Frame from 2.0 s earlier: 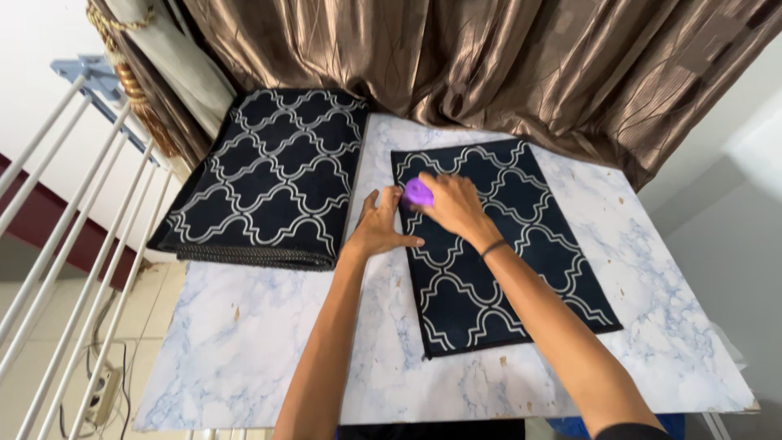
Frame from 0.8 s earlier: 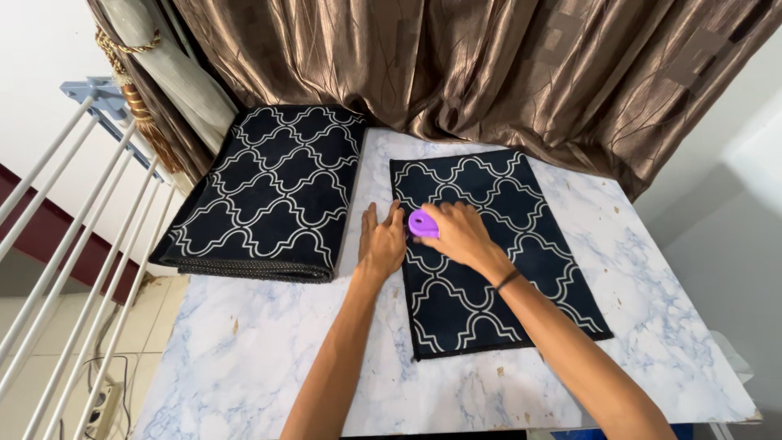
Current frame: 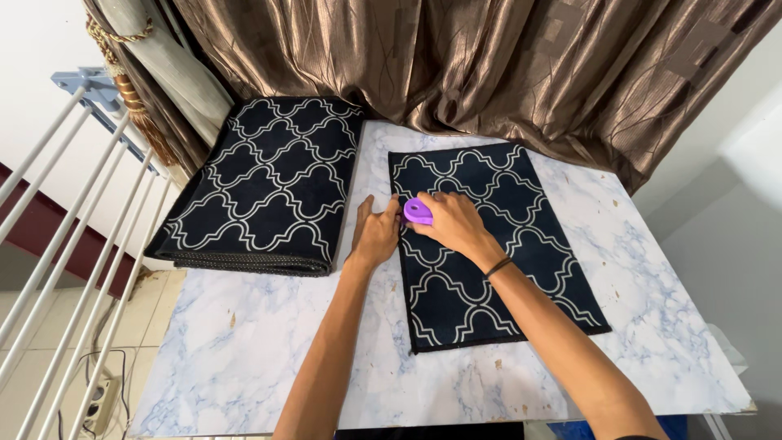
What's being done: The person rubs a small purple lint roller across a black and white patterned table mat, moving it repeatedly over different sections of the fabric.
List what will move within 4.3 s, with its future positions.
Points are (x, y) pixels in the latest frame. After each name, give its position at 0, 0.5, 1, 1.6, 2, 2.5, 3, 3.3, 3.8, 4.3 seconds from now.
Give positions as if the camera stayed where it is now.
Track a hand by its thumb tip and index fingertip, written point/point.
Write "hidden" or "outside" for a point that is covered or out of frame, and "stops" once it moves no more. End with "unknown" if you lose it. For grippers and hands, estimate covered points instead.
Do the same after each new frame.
small purple lint brush: (418, 211) (428, 285) (420, 214) (428, 278) (434, 209) (447, 274) (449, 231) (448, 202) (458, 272) (465, 217)
left hand: (397, 218)/(398, 196) (400, 218)/(398, 198) (401, 218)/(401, 198) (406, 225)/(395, 212) (407, 225)/(404, 212) (410, 222)/(405, 210) (414, 226)/(423, 213) (428, 232)/(425, 218) stops
right hand: (408, 226)/(421, 201) (419, 302)/(425, 264) (410, 229)/(423, 203) (418, 296)/(428, 266) (425, 223)/(441, 198) (438, 294)/(444, 258) (442, 251)/(452, 223) (442, 218)/(449, 186) (450, 290)/(456, 254) (456, 235)/(466, 205)

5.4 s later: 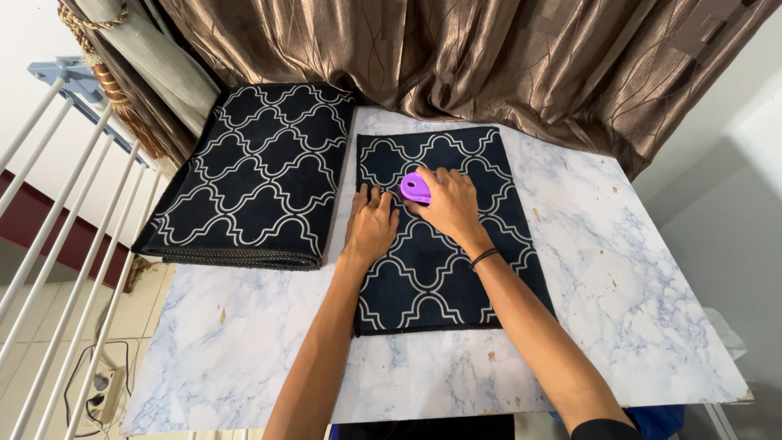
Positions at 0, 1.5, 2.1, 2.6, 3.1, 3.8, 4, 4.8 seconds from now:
small purple lint brush: (415, 187) (417, 190) (417, 190) (417, 191) (419, 210) (433, 259) (435, 258) (459, 228)
left hand: (397, 210)/(387, 198) (396, 211)/(386, 197) (396, 210)/(387, 197) (396, 211)/(387, 197) (395, 209)/(392, 190) (396, 209)/(393, 190) (396, 209)/(393, 190) (408, 214)/(408, 192)
right hand: (406, 203)/(419, 170) (408, 208)/(418, 173) (408, 207)/(418, 172) (408, 209)/(416, 172) (413, 226)/(417, 201) (427, 276)/(428, 240) (427, 278)/(429, 239) (445, 241)/(462, 216)

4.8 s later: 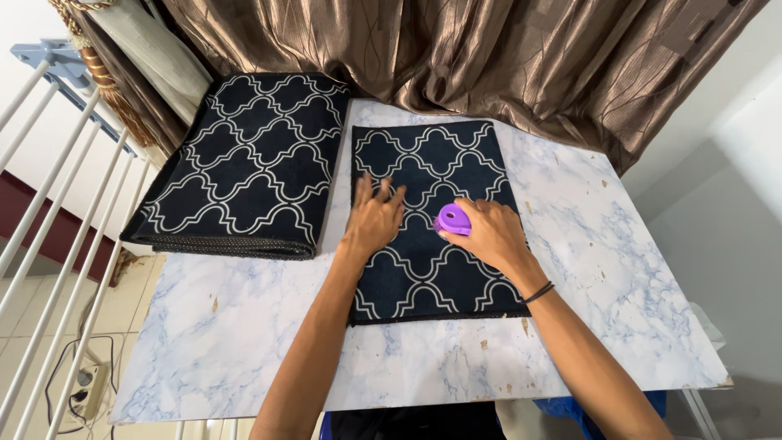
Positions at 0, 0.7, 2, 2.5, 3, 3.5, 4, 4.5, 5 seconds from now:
small purple lint brush: (455, 220) (451, 215) (460, 252) (466, 227) (461, 187) (489, 246) (481, 171) (508, 257) (489, 196)
left hand: (404, 207)/(404, 184) (416, 212)/(421, 193) (418, 208)/(419, 181) (426, 203)/(415, 191) (433, 204)/(425, 178) (434, 207)/(429, 179) (439, 211)/(433, 184) stops
right hand: (441, 232)/(458, 208) (439, 229)/(455, 206) (447, 268)/(455, 247) (459, 240)/(467, 219) (450, 200)/(465, 182) (481, 258)/(488, 239) (470, 182)/(483, 168) (493, 274)/(499, 252) (474, 209)/(491, 193)

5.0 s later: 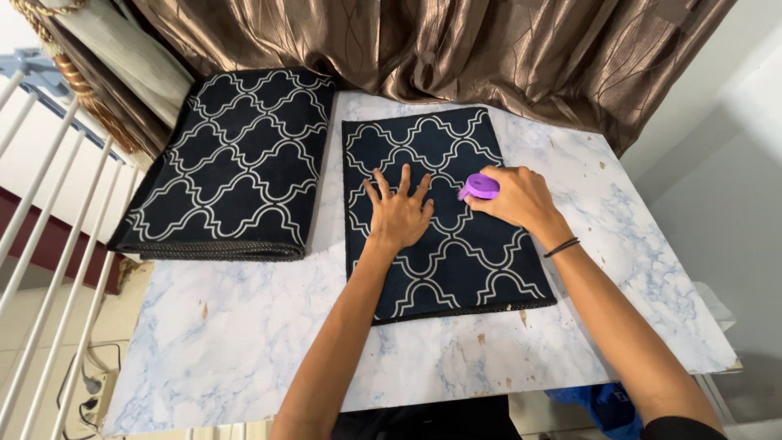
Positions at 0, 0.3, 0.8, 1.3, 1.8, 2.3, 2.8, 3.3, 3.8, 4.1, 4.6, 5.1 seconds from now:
small purple lint brush: (481, 187) (494, 230) (505, 266) (473, 201) (475, 268) (439, 195) (456, 285) (418, 189) (437, 292) (412, 243) (397, 226) (400, 290)
left hand: (431, 203)/(426, 176) (428, 199)/(423, 174) (427, 199)/(422, 174) (425, 197)/(421, 173) (422, 198)/(421, 174) (393, 195)/(402, 177) (390, 194)/(385, 171) (371, 194)/(380, 176) (369, 191)/(373, 178) stops
right hand: (467, 200)/(483, 184) (478, 244)/(486, 229) (491, 284)/(496, 259) (456, 213)/(471, 199) (466, 280)/(473, 262) (425, 208)/(438, 190) (446, 296)/(455, 274) (408, 201)/(423, 184) (433, 308)/(433, 279) (407, 259)/(411, 238) (388, 238)/(397, 223) (390, 303)/(395, 278)

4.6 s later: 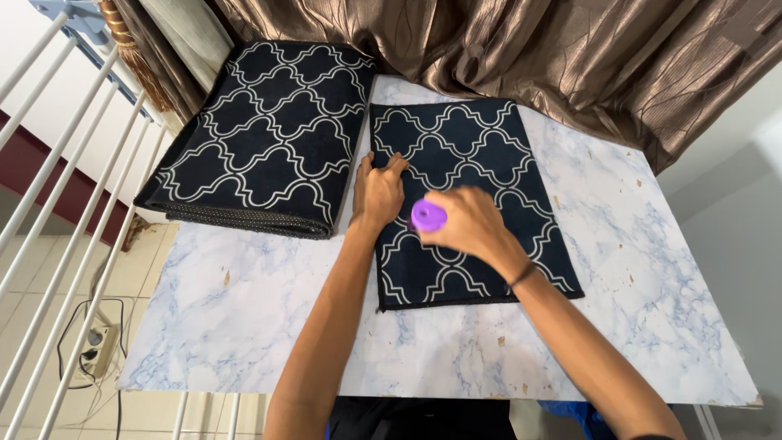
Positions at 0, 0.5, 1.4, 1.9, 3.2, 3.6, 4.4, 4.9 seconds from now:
small purple lint brush: (429, 216) (428, 280) (411, 264) (409, 266) (399, 256) (401, 198) (416, 217) (412, 198)
left hand: (397, 177)/(405, 166) (401, 176)/(402, 163) (393, 173)/(399, 163) (393, 175)/(395, 162) (392, 172)/(393, 165) (390, 169)/(391, 164) (388, 159)/(389, 164) (404, 250)/(387, 163)
right hand: (418, 227)/(429, 213) (416, 292)/(424, 267) (403, 278)/(408, 255) (400, 281)/(405, 260) (387, 269)/(396, 251) (393, 216)/(408, 196) (405, 233)/(422, 214) (404, 213)/(417, 196)

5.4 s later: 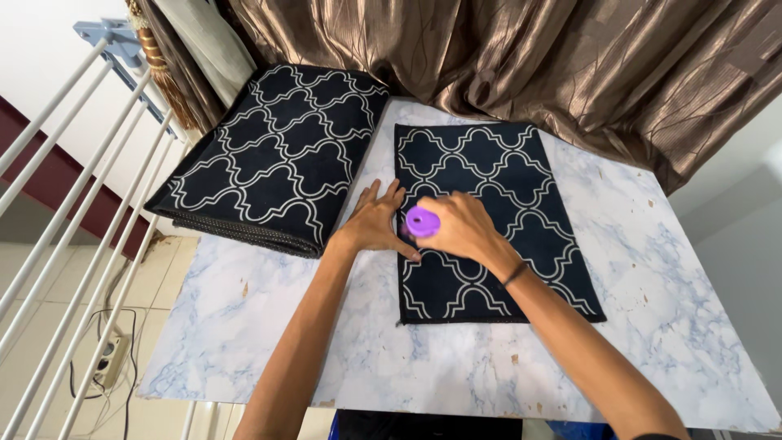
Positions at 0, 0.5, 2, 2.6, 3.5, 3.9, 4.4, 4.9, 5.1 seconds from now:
small purple lint brush: (423, 222) (430, 205) (451, 180) (475, 256) (462, 196) (492, 277) (466, 188) (498, 250) (509, 282)
left hand: (414, 264)/(399, 190) (416, 268)/(403, 192) (437, 225)/(420, 194) (426, 215)/(414, 189) (429, 214)/(416, 188) (428, 214)/(417, 188) (431, 217)/(420, 188) (428, 214)/(425, 187) (429, 214)/(428, 188)
right hand: (411, 237)/(425, 216) (425, 218)/(437, 199) (440, 196)/(455, 174) (464, 273)/(471, 248) (456, 210)/(462, 192) (487, 292)/(487, 259) (461, 201)/(467, 183) (490, 263)/(496, 242) (500, 300)/(507, 266)

